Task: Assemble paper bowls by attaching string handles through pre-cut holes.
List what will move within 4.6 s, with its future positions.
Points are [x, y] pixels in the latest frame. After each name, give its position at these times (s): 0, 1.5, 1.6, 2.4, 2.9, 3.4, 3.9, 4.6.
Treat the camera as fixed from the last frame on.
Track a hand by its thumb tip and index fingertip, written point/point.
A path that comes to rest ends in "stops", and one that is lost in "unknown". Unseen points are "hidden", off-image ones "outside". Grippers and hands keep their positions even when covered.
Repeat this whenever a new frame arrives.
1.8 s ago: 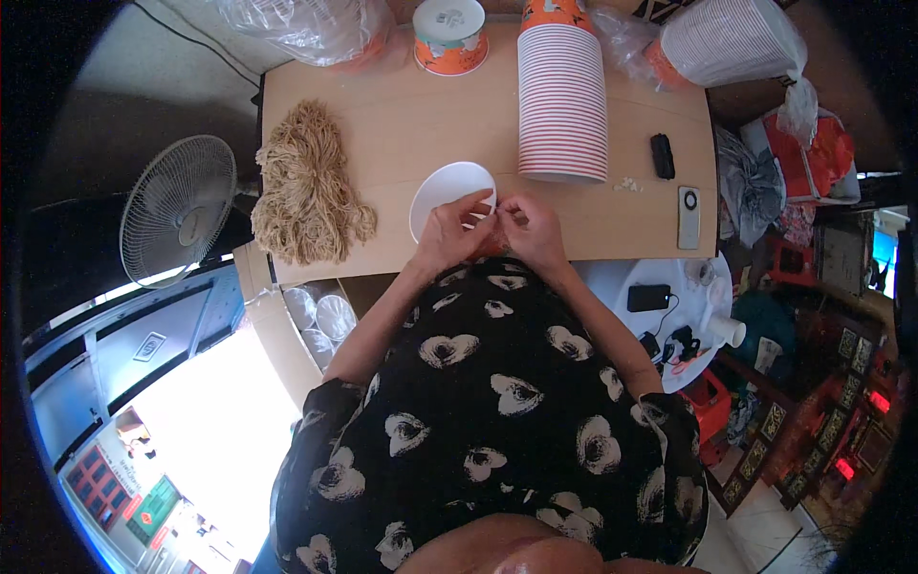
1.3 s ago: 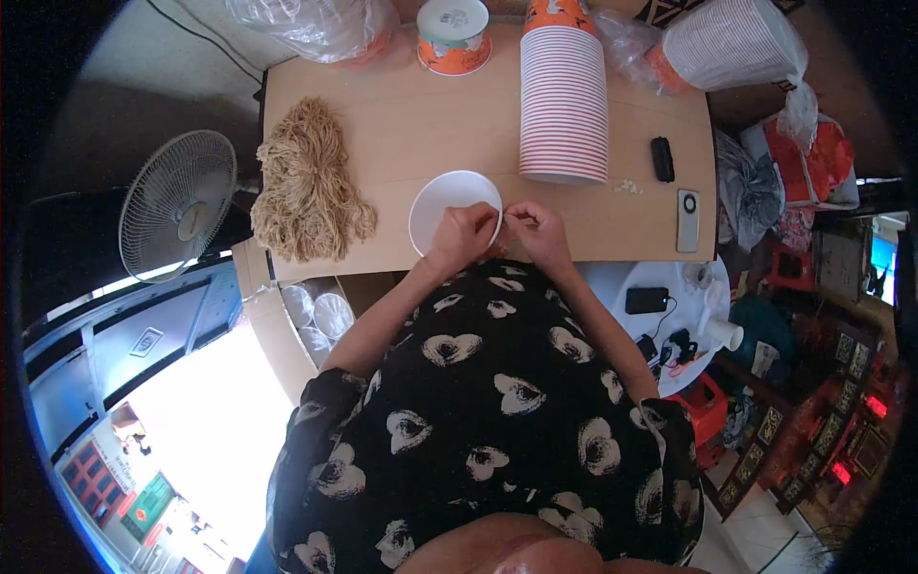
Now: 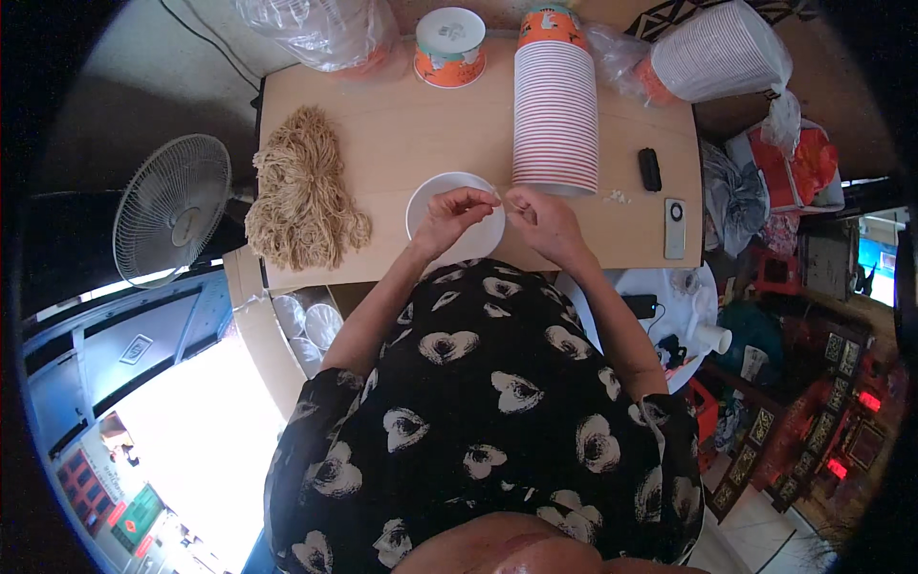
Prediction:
piece of tan string: [501, 201] [520, 192] [520, 193] [523, 191] [519, 188] stops
left hand: [488, 210]/[494, 201] [512, 198]/[518, 176] [512, 198]/[519, 177] [509, 196]/[522, 195] [505, 198]/[515, 187] [502, 195]/[512, 192] [508, 190]/[514, 192] [505, 187]/[512, 191]
right hand: [511, 216]/[510, 199] [526, 200]/[528, 197] [525, 199]/[528, 195] [532, 193]/[536, 190] [527, 191]/[526, 185] stops

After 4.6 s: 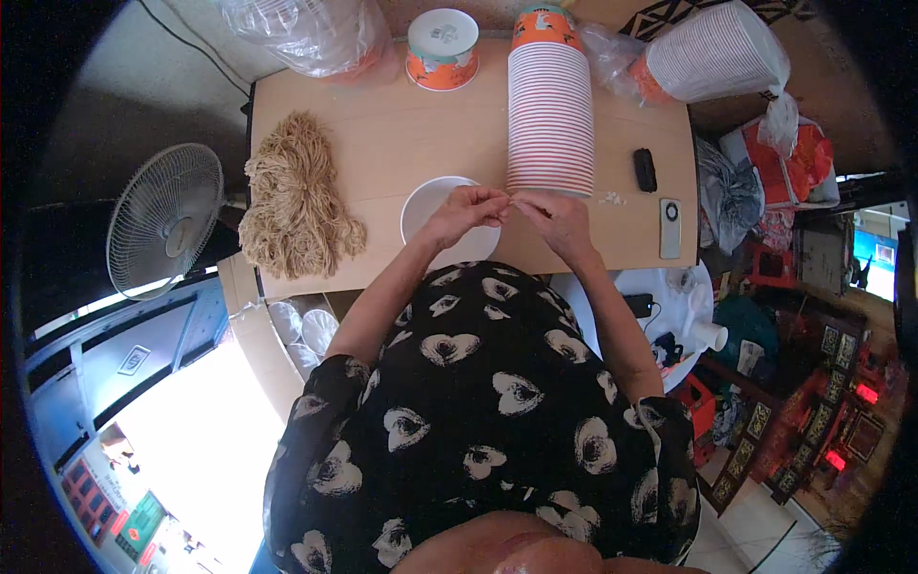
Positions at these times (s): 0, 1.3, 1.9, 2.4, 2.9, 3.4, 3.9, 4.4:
left hand: [501, 200]/[508, 203] [498, 205]/[504, 201] [494, 196]/[492, 190] [502, 201]/[497, 188] [501, 204]/[500, 188] [496, 200]/[501, 190] [502, 221]/[506, 208] [498, 209]/[504, 200]
right hand: [521, 205]/[517, 194] [512, 206]/[513, 204] [509, 203]/[510, 208] [513, 199]/[511, 208] [515, 198]/[514, 210] [514, 200]/[509, 200] [512, 221]/[509, 215] [510, 210]/[508, 206]

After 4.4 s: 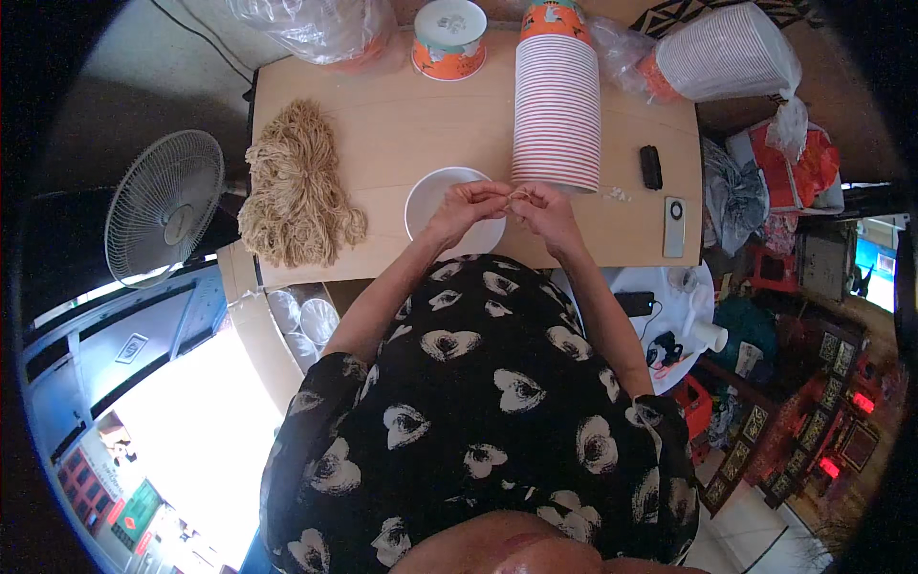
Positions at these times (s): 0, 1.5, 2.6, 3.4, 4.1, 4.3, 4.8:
orange paper bowl with white interior: [455, 214] [455, 214] [455, 214] [455, 214] [453, 207] [454, 172] [427, 182]
piece of tan string: [512, 194] [511, 198] [512, 199] [515, 196] [507, 248] [507, 258] [472, 248]
left hand: [502, 200]/[508, 191] [502, 200]/[505, 202] [501, 199]/[506, 197] [510, 205]/[511, 204] [501, 225]/[508, 209] [454, 232]/[466, 217] [375, 185]/[393, 173]
right hand: [514, 201]/[512, 197] [514, 202]/[510, 203] [520, 199]/[515, 204] [526, 194]/[523, 196] [520, 259]/[520, 258] [537, 273]/[537, 273] [509, 261]/[505, 269]

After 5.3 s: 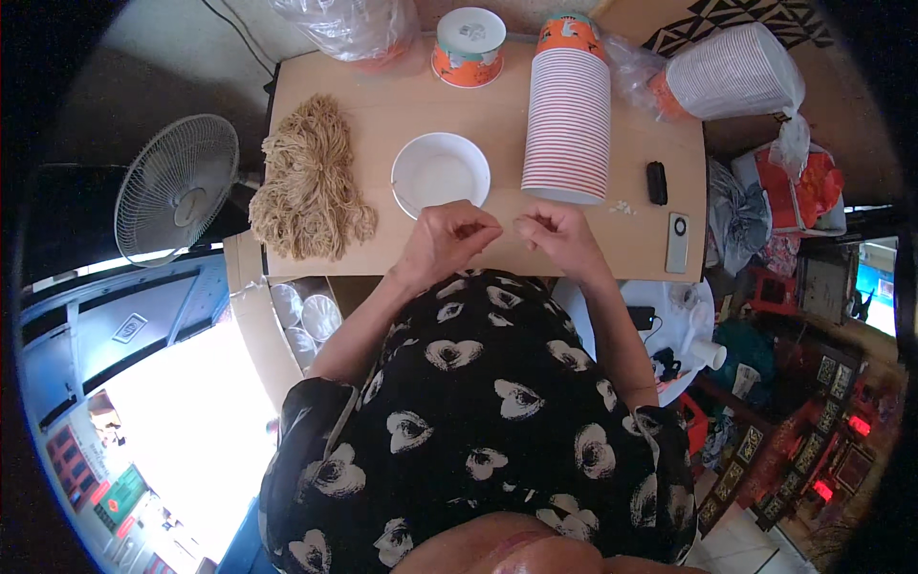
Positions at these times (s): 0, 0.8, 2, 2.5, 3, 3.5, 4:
orange paper bowl with white interior: [440, 177] [440, 177] [440, 177] [440, 177] [442, 169] [492, 166] [484, 166]
piece of tan string: [456, 225] [436, 203] [457, 214] [488, 217] [521, 189] [493, 186] [491, 188]
left hand: [499, 238]/[494, 227] [508, 215]/[507, 212] [487, 217]/[489, 216] [486, 207]/[481, 223] [487, 188]/[479, 165] [478, 198]/[473, 159] [482, 200]/[478, 164]
right hand: [517, 224]/[515, 227] [515, 200]/[504, 199] [513, 224]/[508, 220] [506, 228]/[506, 226] [525, 201]/[523, 206] [505, 190]/[501, 204] [503, 194]/[499, 207]

